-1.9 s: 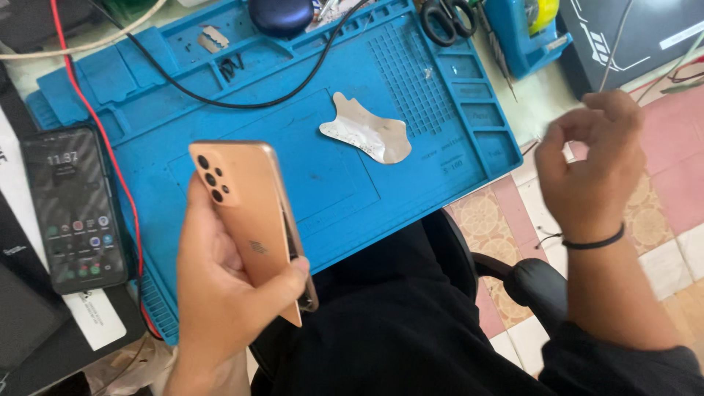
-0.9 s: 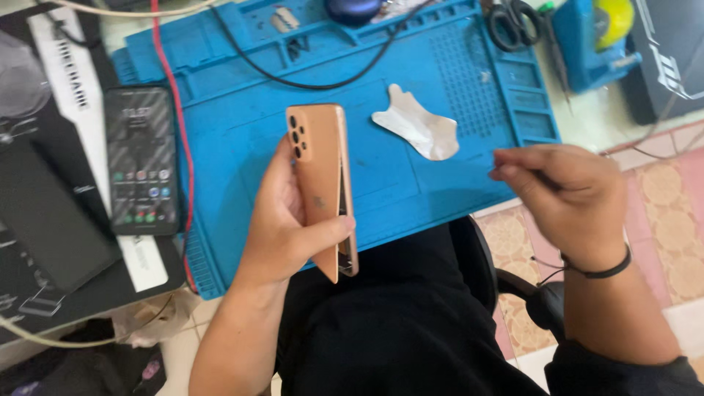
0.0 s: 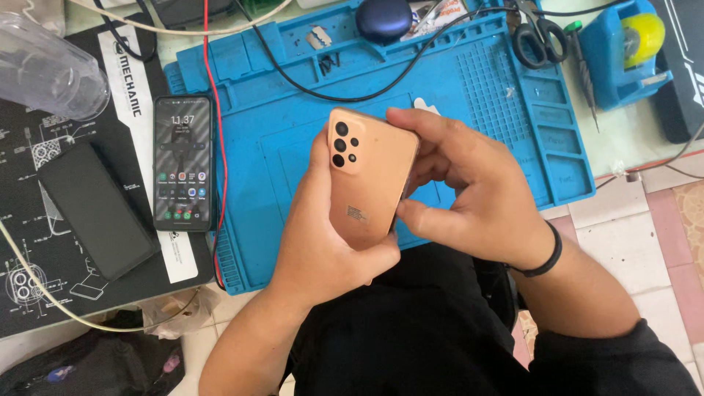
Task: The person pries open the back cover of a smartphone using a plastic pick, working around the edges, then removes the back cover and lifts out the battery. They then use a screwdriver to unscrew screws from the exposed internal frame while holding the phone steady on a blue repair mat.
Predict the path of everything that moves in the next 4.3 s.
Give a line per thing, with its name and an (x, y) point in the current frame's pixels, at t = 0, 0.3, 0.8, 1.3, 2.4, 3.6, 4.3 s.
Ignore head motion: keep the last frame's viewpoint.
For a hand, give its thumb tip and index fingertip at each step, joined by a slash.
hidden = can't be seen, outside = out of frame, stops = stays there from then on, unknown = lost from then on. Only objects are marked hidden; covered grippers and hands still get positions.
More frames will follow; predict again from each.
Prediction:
smartphone body: (392, 187) (397, 201) (402, 209) (392, 206) (393, 170) (383, 181) (387, 181)
peach phone back cover: (368, 185) (375, 197) (379, 203) (381, 198) (360, 156) (307, 198) (309, 196)
left hand: (392, 235)/(339, 117) (406, 238)/(352, 130) (409, 246)/(370, 144) (378, 250)/(365, 132) (368, 191)/(380, 121) (305, 201)/(328, 186) (308, 200)/(333, 190)
right hand: (400, 209)/(392, 112) (410, 200)/(405, 128) (415, 176)/(416, 132) (441, 197)/(432, 157) (423, 180)/(416, 97) (390, 201)/(398, 114) (394, 203)/(402, 115)

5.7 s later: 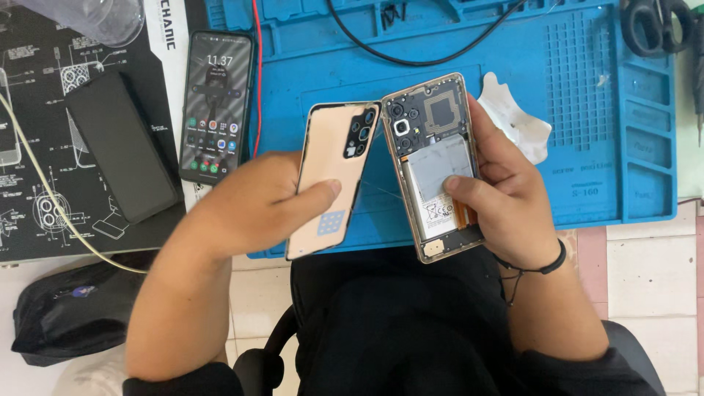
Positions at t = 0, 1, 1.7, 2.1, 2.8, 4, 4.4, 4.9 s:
smartphone body: (437, 167) (431, 177) (429, 169) (446, 162) (509, 138) hidden (451, 147) (404, 129)
peach phone back cover: (332, 178) (365, 199) (351, 180) (341, 170) (298, 107) (315, 120) (305, 124) (305, 124)
left hand: (332, 191)/(323, 207) (380, 205)/(392, 188) (378, 185)/(382, 160) (367, 166)/(361, 147) (276, 83)/(253, 60) (287, 87)/(287, 76) (429, 176)/(432, 128) (394, 152)/(405, 115)
right hand: (453, 189)/(462, 100) (448, 189)/(468, 110) (430, 186)/(485, 95) (445, 177)/(499, 90) (517, 166)/(578, 83) outside (486, 155)/(510, 65) (502, 151)/(527, 81)

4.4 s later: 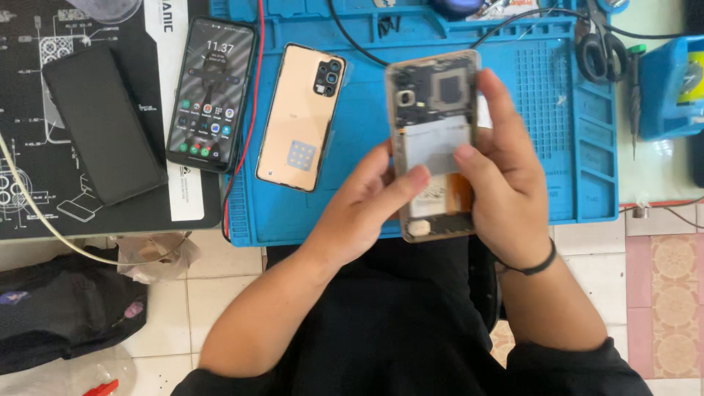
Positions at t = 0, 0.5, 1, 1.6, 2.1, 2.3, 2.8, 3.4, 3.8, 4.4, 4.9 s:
smartphone body: (437, 145) (394, 127) (399, 137) (396, 143) (396, 145) (393, 146) (386, 139) (381, 141) (377, 145) (377, 150) (375, 130)
thin shiny metal pry tool: (483, 112) (489, 122) (551, 106) (565, 118) stops
left hand: (418, 169)/(419, 129) (385, 147)/(395, 115) (387, 154)/(397, 124) (392, 165)/(394, 124) (390, 170)/(393, 124) (387, 170)/(391, 124) (382, 173)/(381, 124) (390, 173)/(378, 128) (361, 144)/(374, 130) (361, 149)/(373, 134) (370, 165)/(367, 125)
right hand: (468, 153)/(490, 76) (476, 157)/(499, 96) (515, 130)/(533, 95) (427, 110)/(442, 112) (427, 93)/(439, 87) (424, 91)/(435, 90) (415, 146)/(427, 67) (405, 179)/(427, 82) (402, 153)/(405, 136) (407, 156)/(405, 144) (383, 200)/(416, 117)

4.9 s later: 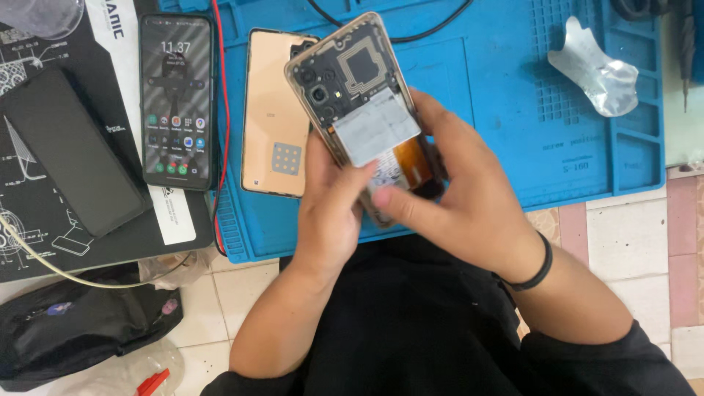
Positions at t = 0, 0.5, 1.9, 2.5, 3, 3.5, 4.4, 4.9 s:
smartphone body: (365, 119) (436, 151) (430, 172) (432, 173) (432, 171) (428, 168) stops
left hand: (365, 159)/(358, 110) (392, 210)/(308, 103) (401, 222)/(363, 144) (404, 225)/(366, 147) (402, 220)/(369, 142) (401, 218)/(369, 138) (401, 211)/(365, 136) (402, 209)/(370, 133)
right hand: (383, 199)/(411, 97) (475, 199)/(438, 105) (484, 208)/(508, 172) (487, 201)/(521, 167) (482, 202)/(509, 144) (478, 191)/(485, 127) (516, 98)/(524, 102) outside

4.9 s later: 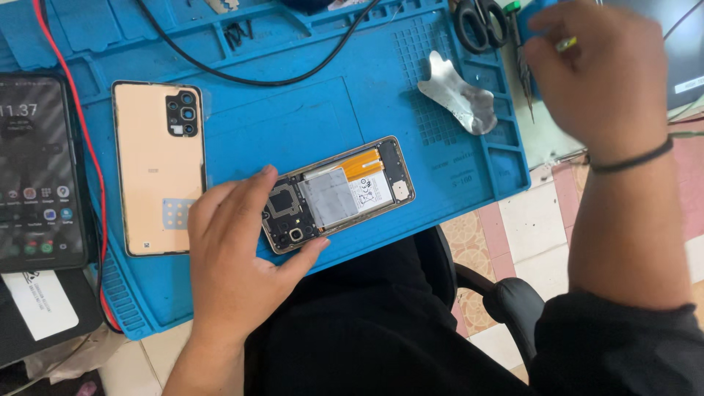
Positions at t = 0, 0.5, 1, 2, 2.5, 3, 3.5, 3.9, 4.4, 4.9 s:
black precision screwdriver: hidden hidden hidden outside outside (332, 115) (339, 118) (331, 142) (331, 138) (300, 168)
left hand: (319, 242)/(270, 173) (322, 241)/(274, 172) (328, 241)/(281, 175) (334, 248)/(294, 184) (334, 241)/(270, 159) (337, 239)/(260, 149) (340, 239)/(265, 151) (338, 239)/(264, 152) (338, 237)/(262, 151) (337, 239)/(251, 151)

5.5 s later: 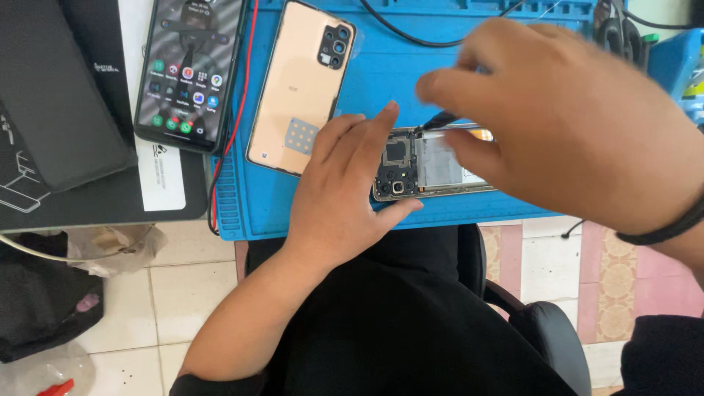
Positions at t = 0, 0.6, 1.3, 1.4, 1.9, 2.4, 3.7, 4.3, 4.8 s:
black precision screwdriver: (445, 119) (491, 108) (476, 118) (475, 115) (486, 121) (472, 118) (467, 139) (429, 154) (433, 149)
left hand: (417, 207)/(394, 105) (418, 178)/(393, 122) (418, 189)/(392, 115) (420, 193)/(391, 113) (421, 204)/(396, 112) stops
right hand: (457, 124)/(452, 99) (495, 124)/(497, 94) (486, 115)/(481, 106) (487, 115)/(481, 105) (502, 122)/(509, 106) (493, 115)/(483, 110) (492, 131)/(495, 119) (474, 171)/(465, 143) (462, 154)/(493, 138)

